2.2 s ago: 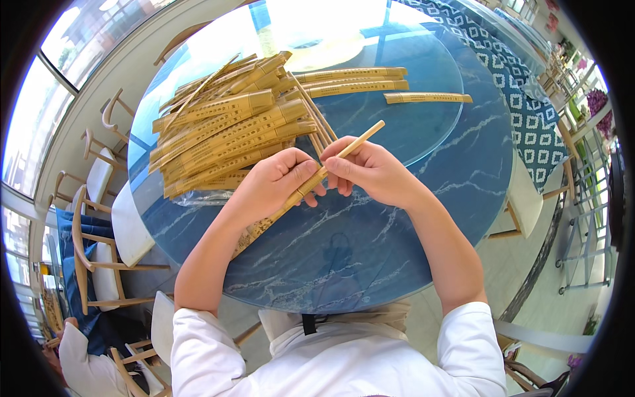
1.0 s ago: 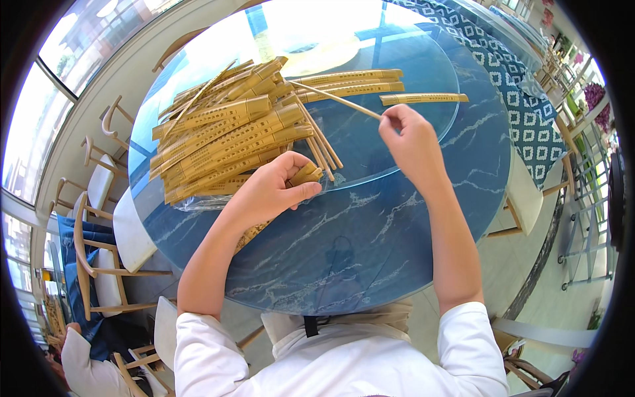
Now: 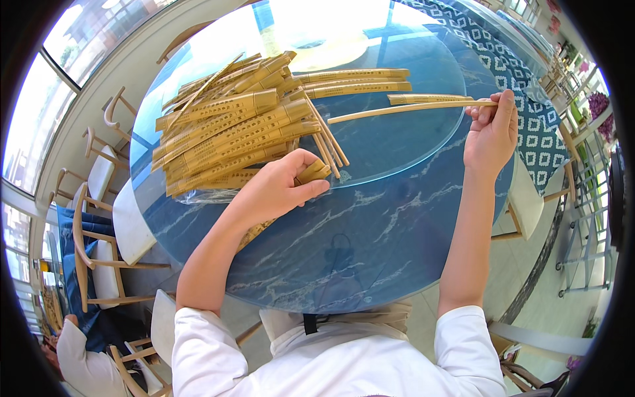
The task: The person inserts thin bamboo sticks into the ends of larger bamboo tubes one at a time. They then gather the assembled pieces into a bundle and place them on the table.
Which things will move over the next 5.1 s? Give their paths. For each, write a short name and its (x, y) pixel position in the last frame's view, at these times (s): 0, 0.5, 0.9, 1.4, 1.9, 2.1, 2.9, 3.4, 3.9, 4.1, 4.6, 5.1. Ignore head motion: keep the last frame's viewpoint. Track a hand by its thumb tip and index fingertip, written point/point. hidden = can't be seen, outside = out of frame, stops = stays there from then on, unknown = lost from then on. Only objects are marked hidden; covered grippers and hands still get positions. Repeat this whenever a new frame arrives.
tan paper chopstick sleeve: (290, 197) (288, 198) (289, 197) (290, 197) (289, 197) (294, 192) (297, 187) (293, 175) (290, 170) (294, 177) (292, 150) (222, 97)
thin bamboo chopstick: (414, 107) (431, 57) (351, 51) (402, 91) (389, 110) (390, 119) (378, 130) (311, 160) hidden hidden hidden hidden
left hand: (327, 186)/(315, 171) (326, 187)/(313, 172) (328, 188)/(313, 174) (327, 188)/(315, 173) (325, 187)/(315, 170) (328, 187)/(319, 172) (328, 185)/(315, 169) (319, 175)/(308, 159) (312, 170)/(300, 140) (318, 177)/(308, 142) (295, 160)/(294, 139) (220, 105)/(219, 90)
right hand: (505, 92)/(489, 98) (422, 94)/(421, 77) (382, 113)/(369, 98) (351, 136)/(349, 134) (334, 158)/(325, 151) (330, 165)/(321, 156) (411, 94)/(427, 78) (339, 143)/(332, 122) (320, 177)/(312, 147) (321, 173)/(315, 152) (355, 126)/(346, 120) (332, 152)/(332, 141)

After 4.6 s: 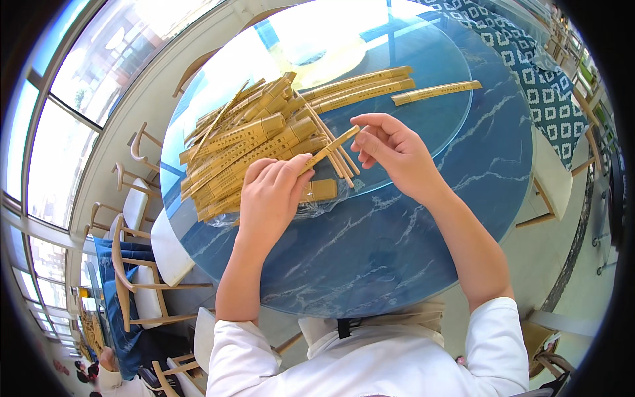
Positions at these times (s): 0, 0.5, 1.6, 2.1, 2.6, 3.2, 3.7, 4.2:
tan paper chopstick sleeve: (306, 166) (235, 125) (231, 128) stops
tan paper chopstick sleeve: (293, 194) (293, 194) (288, 195) (356, 139) (302, 194) (297, 187) (293, 169) (287, 181)
thin bamboo chopstick: hidden hidden hidden (327, 132) (327, 132) (327, 132) (341, 114) (407, 103)
left hand: (308, 175)/(304, 156) (234, 134)/(231, 120) (321, 199)/(320, 179) (310, 176)/(296, 147) (338, 191)/(327, 152) (325, 179)/(320, 157) (309, 166)/(309, 161) (315, 166)/(317, 164)
right hand: (357, 135)/(349, 130) (343, 162)/(340, 152) (331, 187)/(334, 178) (424, 86)/(412, 93) (342, 161)/(343, 152) (359, 148)/(360, 133) (389, 131)/(391, 128) (500, 71)/(489, 77)

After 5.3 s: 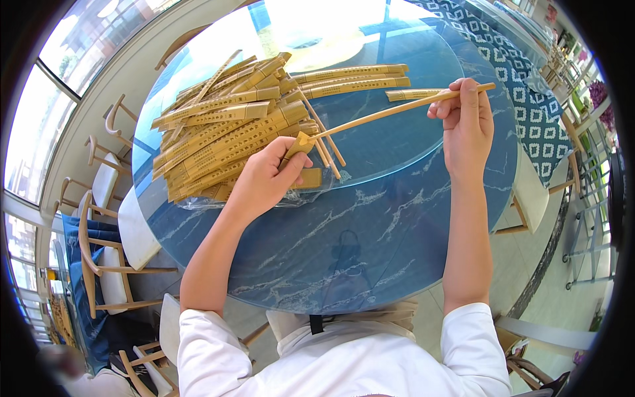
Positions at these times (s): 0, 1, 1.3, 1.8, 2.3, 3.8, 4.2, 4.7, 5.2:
tan paper chopstick sleeve: (282, 167) (284, 178) (287, 185) (287, 195) (287, 194) (286, 224) (288, 225) (304, 187) (287, 173)
thin bamboo chopstick: (405, 107) (404, 120) (406, 121) (405, 123) (405, 127) (409, 140) (394, 158) (382, 139) hidden
left hand: (301, 157)/(303, 151) (304, 158)/(310, 162) (309, 161)/(316, 165) (312, 166)/(324, 165) (322, 183)/(331, 170) (315, 199)/(329, 166) (319, 193)/(332, 160) (303, 175)/(306, 182) (292, 157)/(293, 165)
right hand: (471, 84)/(449, 86) (468, 84)/(445, 94) (469, 83)/(447, 94) (469, 80)/(449, 92) (461, 79)/(447, 93) (441, 86)/(421, 95) (390, 118)/(373, 132) (418, 86)/(404, 93) (352, 127)/(350, 121)

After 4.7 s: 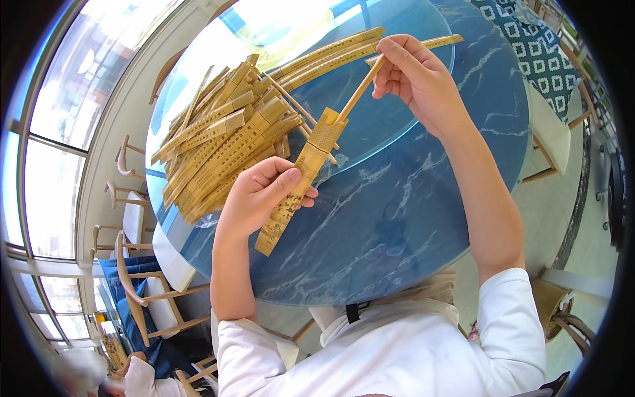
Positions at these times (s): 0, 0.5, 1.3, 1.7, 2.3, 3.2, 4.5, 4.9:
tan paper chopstick sleeve: (301, 182) (284, 171) (290, 157) (294, 157) (298, 158) (284, 152) (189, 131) (189, 131)
thin bamboo chopstick: (301, 109) (301, 109) (388, 36) (390, 67) (353, 99) hidden hidden hidden
left hand: (295, 170)/(302, 176) (282, 155)/(287, 162) (286, 150)/(288, 158) (286, 152)/(289, 159) (295, 156)/(291, 160) (277, 150)/(277, 155) (307, 183)/(303, 159) (313, 173)/(307, 165)
right hand: (384, 45)/(375, 57) (330, 108)/(331, 102) (478, 18)/(468, 24) (478, 17)/(470, 26) (419, 27)/(424, 46) (321, 140)/(320, 106) (324, 177)/(313, 155) (333, 165)/(319, 150)

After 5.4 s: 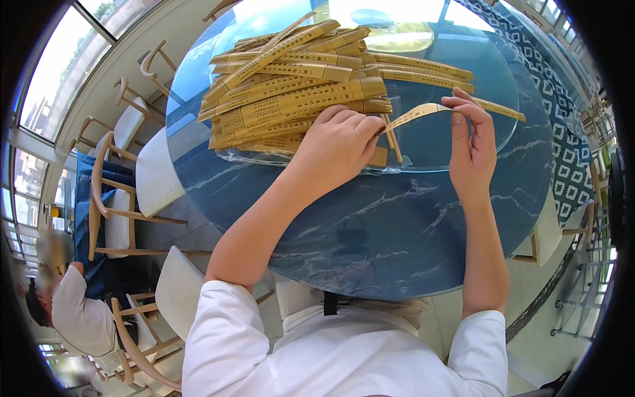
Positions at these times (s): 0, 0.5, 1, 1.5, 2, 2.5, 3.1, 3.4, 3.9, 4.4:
tan paper chopstick sleeve: (415, 112) (421, 95) (331, 172) (330, 175) (319, 178) (327, 176) stops
thin bamboo chopstick: hidden (387, 116) (387, 116) (387, 116) (385, 100) (456, 94) (467, 117) (467, 120) (468, 127) (472, 124)
left hand: (377, 140)/(378, 129) (341, 106)/(349, 89) (369, 133)/(364, 119) (369, 126)/(366, 120) (354, 126)/(352, 116) (375, 140)/(363, 129) (390, 150)/(375, 142) (390, 156)/(373, 141) (386, 152)/(373, 135) (383, 157)/(371, 136)
right hand: (454, 117)/(454, 110) (491, 107)/(489, 102) (412, 132)/(412, 123) (399, 158)/(399, 139) (385, 158)/(385, 146) (507, 99)/(501, 98) (552, 115)/(535, 116) (552, 114)/(535, 116) (553, 117)/(535, 118) (556, 120)/(534, 119)

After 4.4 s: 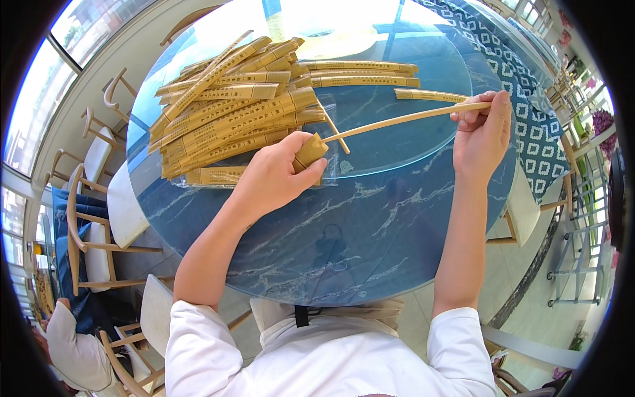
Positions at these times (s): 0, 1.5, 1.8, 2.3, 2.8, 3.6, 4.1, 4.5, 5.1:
tan paper chopstick sleeve: (273, 191) (269, 209) (272, 212) (275, 212) (276, 209) (279, 209) (289, 208) (289, 210) (272, 206)
thin bamboo chopstick: (409, 117) (420, 122) (418, 127) (421, 131) (418, 119) (414, 120) (409, 132) (410, 133) (365, 139)
left hand: (323, 165)/(311, 146) (324, 153)/(327, 158) (320, 155)/(333, 163) (329, 168)/(338, 165) (325, 160)/(337, 161) (326, 168)/(336, 159) (338, 177)/(347, 168) (341, 183)/(350, 168) (313, 171)/(325, 151)
right hand: (506, 96)/(481, 100) (505, 98)/(476, 103) (498, 92)/(474, 103) (495, 89)/(477, 108) (478, 88)/(461, 92) (464, 81)/(450, 96) (453, 82)/(447, 102) (447, 85)/(440, 104) (377, 105)/(358, 134)

